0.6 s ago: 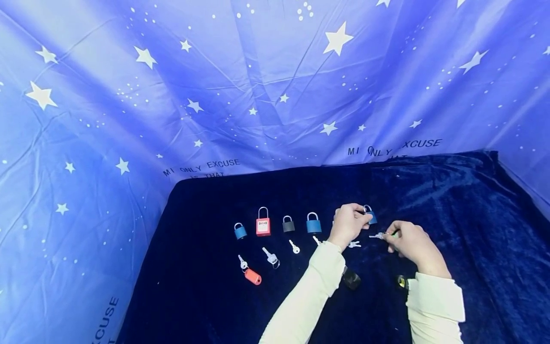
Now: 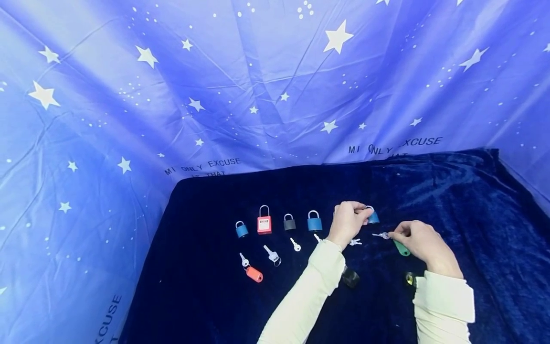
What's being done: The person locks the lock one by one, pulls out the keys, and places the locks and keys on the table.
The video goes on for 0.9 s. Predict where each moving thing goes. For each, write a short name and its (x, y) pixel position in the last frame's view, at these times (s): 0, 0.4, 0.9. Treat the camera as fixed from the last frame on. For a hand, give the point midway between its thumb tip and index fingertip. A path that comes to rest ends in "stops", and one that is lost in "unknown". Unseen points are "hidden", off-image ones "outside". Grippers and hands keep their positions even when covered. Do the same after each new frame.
left hand: (378, 209) (365, 203) (330, 208)
right hand: (401, 239) (404, 228) (393, 218)

